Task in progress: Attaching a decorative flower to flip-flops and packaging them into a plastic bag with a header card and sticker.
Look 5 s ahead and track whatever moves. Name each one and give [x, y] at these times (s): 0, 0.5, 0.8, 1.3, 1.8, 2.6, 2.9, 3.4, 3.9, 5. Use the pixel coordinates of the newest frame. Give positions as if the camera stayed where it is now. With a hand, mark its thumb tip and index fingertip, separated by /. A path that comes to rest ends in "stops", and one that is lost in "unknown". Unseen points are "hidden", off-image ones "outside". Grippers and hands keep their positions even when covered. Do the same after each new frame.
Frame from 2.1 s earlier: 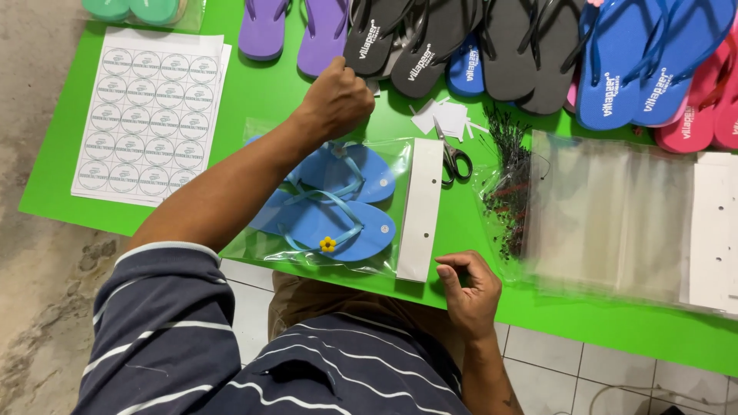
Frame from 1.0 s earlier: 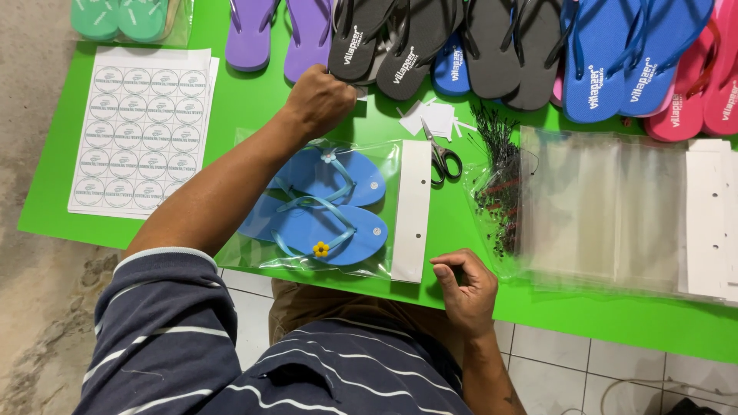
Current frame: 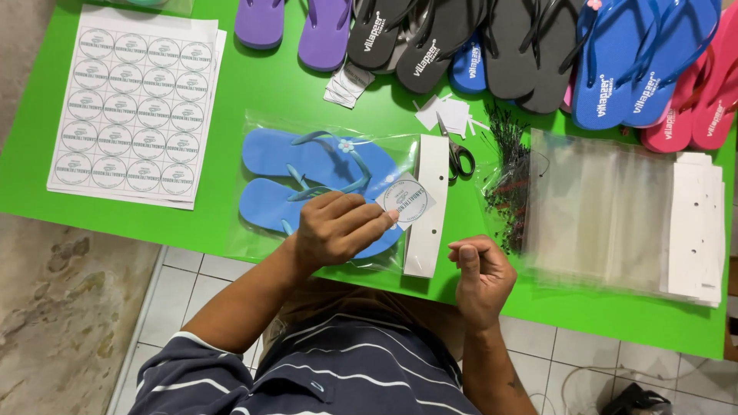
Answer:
small square label with round logo: [405, 201] [422, 206] [415, 195] [425, 188] [423, 186] [426, 193] [426, 196] [425, 195] [425, 196] [446, 229]
left hand: [393, 212]/[385, 221] [400, 213]/[387, 169] [406, 188]/[403, 192] [412, 193]/[410, 196] [408, 194]/[405, 196] [413, 203]/[406, 205] [413, 206]/[408, 209] [411, 206]/[406, 207] [410, 204]/[405, 207] [408, 229]/[413, 220]
right hand: [466, 245]/[452, 247] [442, 210]/[437, 224] [427, 209]/[428, 196] [439, 171]/[435, 187] [440, 169]/[435, 192] [443, 173]/[437, 195] [443, 173]/[436, 196] [461, 171]/[440, 190] [444, 174]/[438, 194] [456, 227]/[453, 228]

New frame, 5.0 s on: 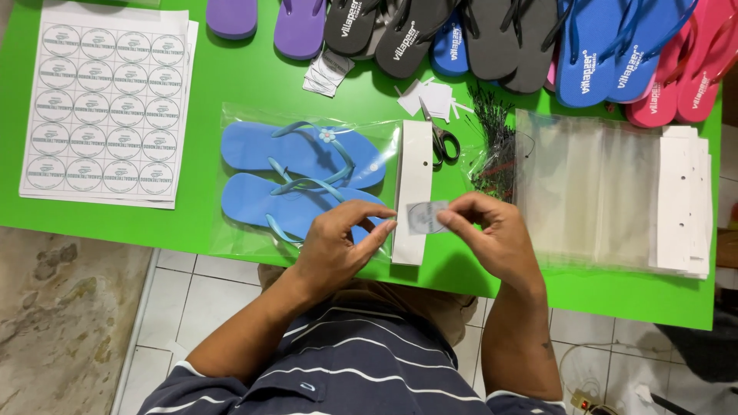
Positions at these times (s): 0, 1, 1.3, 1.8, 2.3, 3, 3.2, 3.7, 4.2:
small square label with round logo: [428, 218] [371, 171] [360, 173] [360, 167] stops
left hand: [392, 220]/[396, 211] [260, 197]/[233, 181] [259, 197]/[233, 182] [260, 197]/[235, 183] [258, 198]/[236, 178] [248, 191]/[193, 150] [236, 200]/[190, 161] [256, 214]/[200, 161] [291, 211]/[257, 166]
right hand: [441, 215]/[438, 217] [390, 169]/[399, 177] [372, 167]/[387, 181] [369, 166]/[389, 178] [367, 204]/[378, 205] [383, 231]/[380, 206] [379, 226]/[377, 203] [377, 219]/[382, 201] [379, 216]/[384, 198]

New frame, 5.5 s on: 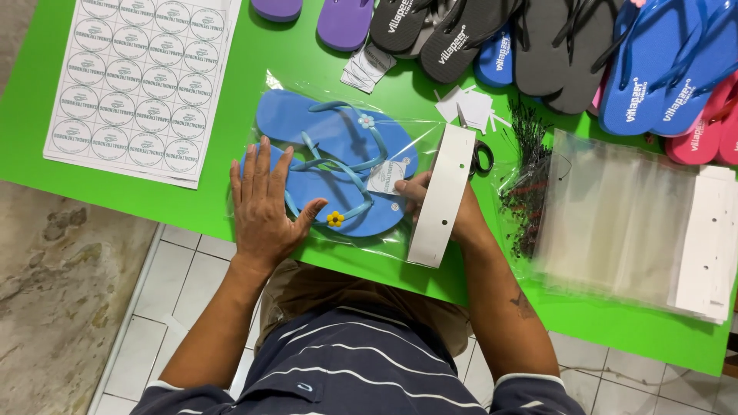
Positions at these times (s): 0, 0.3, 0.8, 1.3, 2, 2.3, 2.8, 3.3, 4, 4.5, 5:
clear header-card bag with light blue flip-flops: [349, 172] [349, 172] [357, 174] [351, 188] [362, 199] [369, 191] [387, 191] [381, 178] [397, 174] [393, 177] [392, 181]
small square label with round logo: [386, 176] [386, 177] [390, 176] [394, 181] [400, 179] [399, 170] [387, 151] [381, 136] [391, 136] [386, 139] [383, 142]
left hand: [330, 201]/[290, 150] [330, 200]/[297, 150] [290, 158]/[247, 124] [271, 168]/[236, 132] [381, 111]/[371, 78] [414, 101]/[411, 95] [339, 97]/[333, 96] [329, 85]/[326, 91] [335, 87]/[328, 94] [325, 86]/[323, 97] [325, 89]/[320, 100]
right hand: [395, 183]/[404, 194] [489, 153]/[452, 180] [446, 172]/[455, 179] [448, 163]/[464, 154] [448, 144]/[459, 117] [454, 149]/[467, 122] [461, 125]/[461, 131] [457, 124]/[457, 123] [476, 118]/[480, 115] [343, 317]/[334, 336] [327, 281]/[310, 283]

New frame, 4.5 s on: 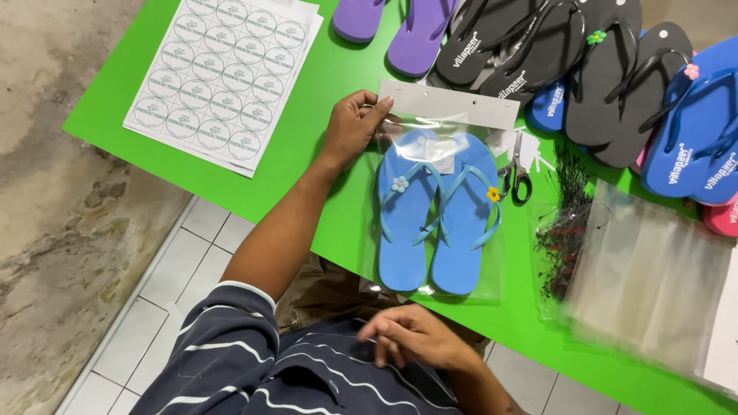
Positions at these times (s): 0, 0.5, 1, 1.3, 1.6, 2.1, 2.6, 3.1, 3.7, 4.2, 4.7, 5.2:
clear header-card bag with light blue flip-flops: [438, 196] [436, 200] [425, 200] [438, 201] [428, 200] [427, 194] [405, 188] [407, 193] [406, 202] [421, 198] [435, 202] [433, 205]
small square label with round logo: [438, 159] [434, 162] [430, 158] [435, 156] [431, 156] [425, 147] [396, 147] [397, 152] [396, 161] [419, 155] [437, 162] [440, 167]
black-handled scissors: [515, 175] [515, 175] [515, 175] [519, 170] [526, 165] [539, 167] [541, 177] [542, 180] [548, 181] [578, 164] stops
left hand: [392, 103]/[386, 112] [390, 105]/[383, 115] [371, 96]/[351, 74] [457, 92]/[455, 73] [504, 108]/[484, 89] [498, 80]/[476, 90] [453, 67]/[431, 80] [457, 84]/[423, 87] [344, 131]/[316, 131] [367, 111]/[364, 107] [391, 138]/[397, 131] [400, 115]/[404, 127]
right hand: [374, 323]/[359, 341] [358, 286]/[339, 286] [509, 238]/[492, 240] [521, 173]/[514, 174] [515, 175]/[512, 179] [506, 177]/[501, 190] [491, 209]/[499, 218] [487, 221]/[499, 208] [490, 203]/[498, 189] [490, 158]/[492, 152] [506, 151]/[498, 158] [510, 149]/[502, 156]

